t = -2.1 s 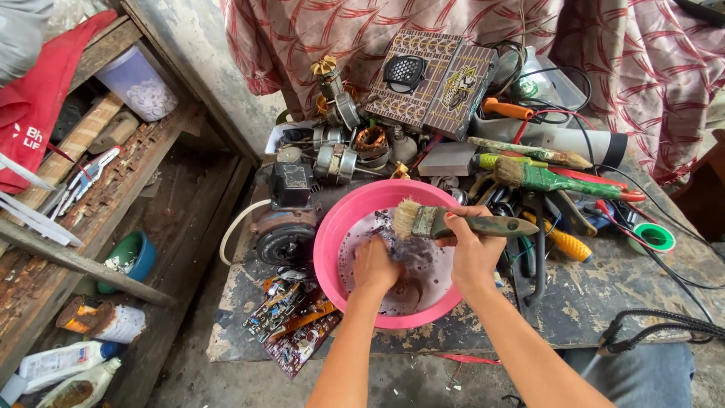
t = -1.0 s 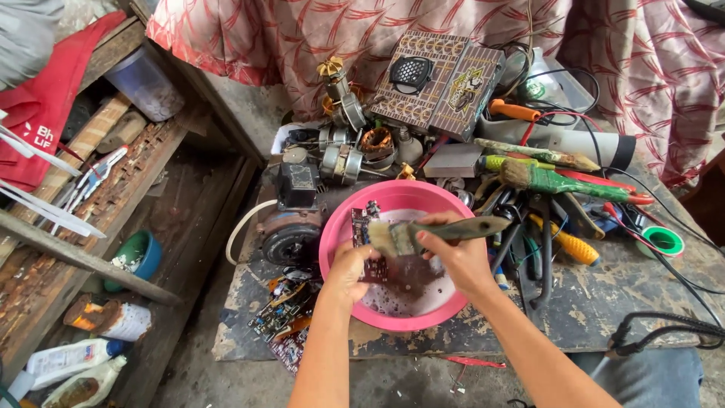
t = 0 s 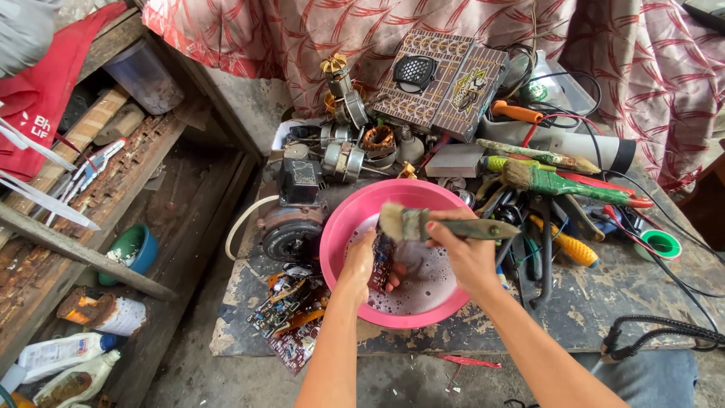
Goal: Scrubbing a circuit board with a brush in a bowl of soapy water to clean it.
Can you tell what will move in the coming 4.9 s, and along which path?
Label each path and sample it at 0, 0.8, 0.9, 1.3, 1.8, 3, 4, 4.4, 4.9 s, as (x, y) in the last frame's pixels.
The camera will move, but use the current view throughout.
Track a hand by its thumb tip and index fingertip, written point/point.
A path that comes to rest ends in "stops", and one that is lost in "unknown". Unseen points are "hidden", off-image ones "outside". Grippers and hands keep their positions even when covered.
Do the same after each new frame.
paintbrush with dark olive handle: (449, 227) (434, 239) (449, 225) (434, 238) (439, 230) (456, 220) stops
maroon circuit board: (383, 254) (376, 237) (381, 243) (375, 234) (380, 240) (388, 239) (385, 248) (391, 251) (382, 241)
left hand: (366, 230)/(385, 249) (365, 227)/(359, 237) (364, 229)/(389, 248) (361, 228)/(357, 241) (354, 231)/(370, 242) (385, 256)/(378, 234) (370, 231)/(382, 250) (378, 232)/(392, 255) (364, 227)/(384, 246)
right hand: (427, 226)/(429, 216) (415, 244)/(415, 234) (431, 223)/(432, 216) (414, 240)/(418, 231) (422, 229)/(425, 222) (436, 217)/(435, 206) (436, 220)/(437, 210) stops

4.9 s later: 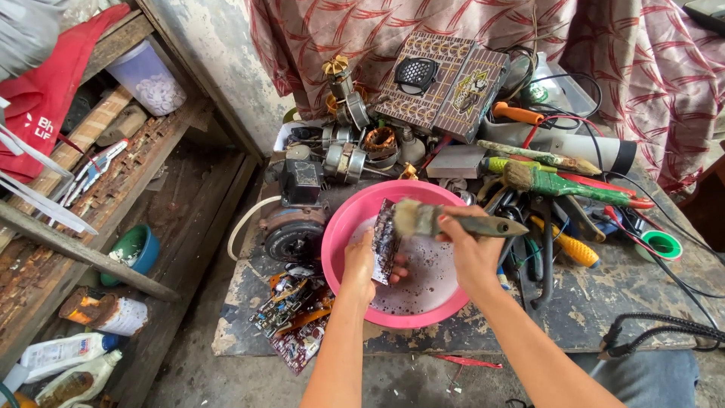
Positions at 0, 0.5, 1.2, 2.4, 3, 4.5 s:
left hand: (366, 227)/(386, 247) (379, 235)/(396, 255) (367, 226)/(376, 241) (388, 232)/(389, 245) (395, 246)/(396, 253) (381, 240)/(380, 249)
right hand: (442, 219)/(442, 212) (453, 213)/(456, 210) (429, 226)/(432, 218) (451, 213)/(456, 209) (449, 215)/(453, 213) (452, 222)/(459, 223)

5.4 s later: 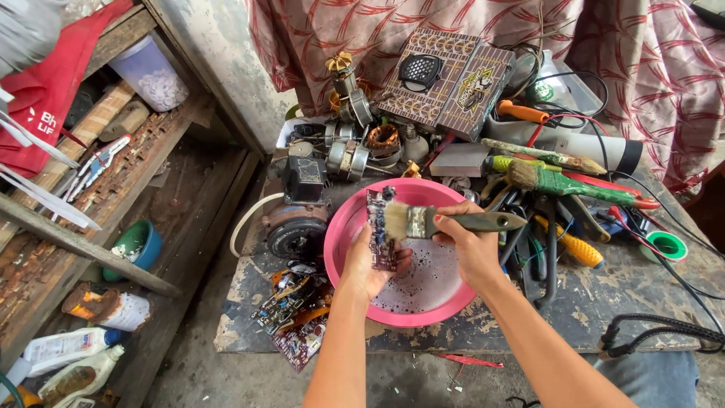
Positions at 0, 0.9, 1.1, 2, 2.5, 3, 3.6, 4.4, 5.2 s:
paintbrush with dark olive handle: (454, 222) (438, 235) (443, 230) (454, 226) (467, 224) (466, 223) (461, 220) (474, 218) (472, 224)
maroon circuit board: (382, 230) (377, 228) (378, 230) (389, 240) (389, 235) (396, 244) (406, 256) (402, 240) (392, 254)
left hand: (365, 223)/(388, 235) (363, 224)/(381, 233) (363, 225)/(381, 233) (373, 228)/(384, 243) (396, 265)/(385, 237) (396, 274)/(388, 238) (383, 227)/(402, 252) (392, 229)/(402, 246) (386, 245)/(383, 243)
right hand: (436, 218)/(439, 213) (426, 234)/(428, 228) (425, 228)/(429, 221) (437, 223)/(439, 217) (451, 218)/(455, 215) (448, 216)/(453, 214) (440, 216)/(444, 208) (460, 209)/(461, 204) (455, 215)/(459, 212)

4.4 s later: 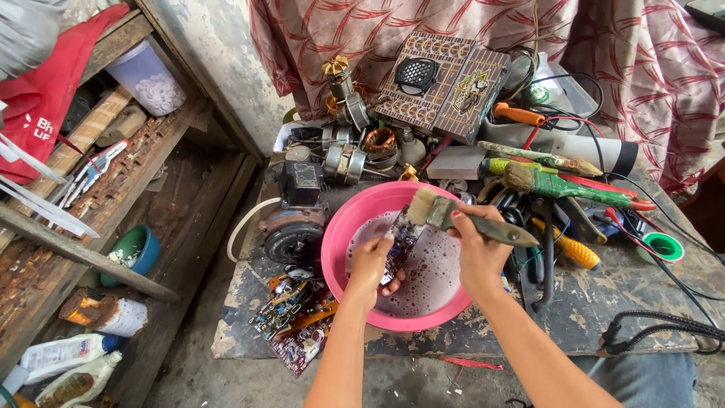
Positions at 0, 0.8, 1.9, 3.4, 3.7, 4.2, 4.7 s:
paintbrush with dark olive handle: (471, 222) (469, 227) (468, 227) (448, 233) (455, 228) (450, 231) (442, 233)
maroon circuit board: (400, 244) (390, 258) (392, 254) (381, 234) (381, 234) (377, 231) (369, 232)
left hand: (389, 234)/(400, 250) (384, 249)/(381, 247) (387, 253)/(386, 251) (370, 233)/(369, 232) (366, 234)/(370, 239) (365, 229)/(371, 233) (361, 230)/(372, 232)
right hand: (457, 213)/(458, 208) (452, 219)/(456, 216) (450, 219)/(454, 216) (429, 231)/(432, 226) (438, 222)/(441, 218) (431, 229)/(433, 223) (424, 233)/(427, 228)

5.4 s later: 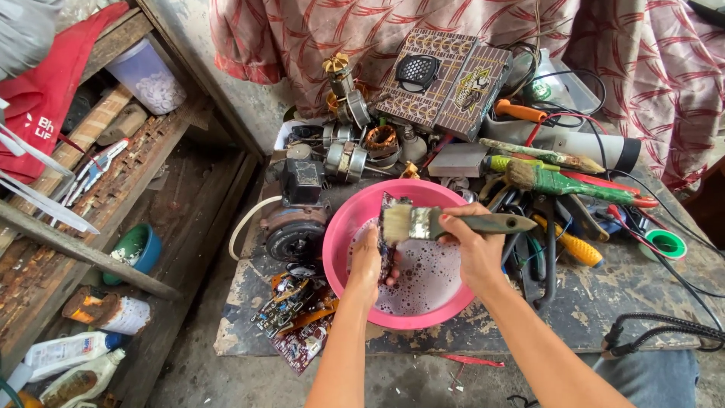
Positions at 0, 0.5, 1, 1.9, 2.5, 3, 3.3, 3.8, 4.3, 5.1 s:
paintbrush with dark olive handle: (458, 223) (467, 220) (469, 223) (434, 235) (458, 224) (450, 233) (453, 231) (453, 233) (462, 226) (468, 225)
maroon circuit board: (390, 238) (391, 239) (391, 239) (392, 247) (386, 242) (385, 240) (388, 242) (388, 243) (389, 243) (387, 223)
left hand: (371, 225)/(392, 245) (377, 225)/(396, 250) (394, 263)/(382, 238) (391, 254)/(385, 246) (393, 253)/(391, 248) (388, 255)/(387, 247) (390, 258)/(390, 251) (388, 259)/(389, 252) (393, 259)/(394, 252) (395, 264)/(374, 230)
right hand: (440, 217)/(445, 214) (454, 210)/(456, 209) (453, 213)/(458, 214) (412, 241)/(414, 227) (439, 220)/(442, 211) (429, 231)/(435, 222) (432, 230)/(436, 222) (431, 231)/(436, 223) (443, 221)/(445, 215) (449, 218)/(454, 216)

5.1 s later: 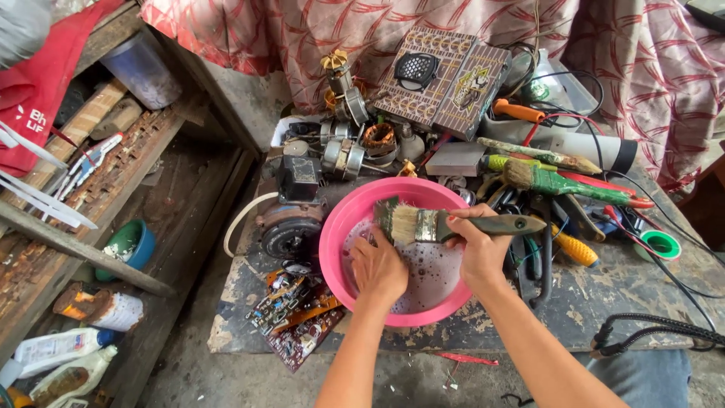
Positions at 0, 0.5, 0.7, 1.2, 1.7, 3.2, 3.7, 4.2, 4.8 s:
paintbrush with dark olive handle: (467, 226) (448, 234) (469, 224) (473, 221) (470, 221) (457, 240) (441, 253) (438, 225) (427, 214)
maroon circuit board: (385, 222) (386, 238) (386, 236) (338, 250) (280, 265) hidden (204, 268) stops
left hand: (393, 263)/(372, 229) (364, 228)/(382, 247) (375, 223)/(389, 244) (393, 245)/(382, 255) (277, 250)/(273, 255) (279, 273)/(274, 262) (384, 346)/(406, 290) (390, 291)/(391, 274) (352, 225)/(392, 234)
right hand: (448, 218)/(453, 216) (431, 234)/(435, 226) (453, 217)/(456, 211) (456, 211)/(462, 210) (454, 212)/(458, 211) (439, 235)/(447, 231) (423, 251)/(429, 246) (420, 222)/(429, 216) (409, 218)/(417, 206)

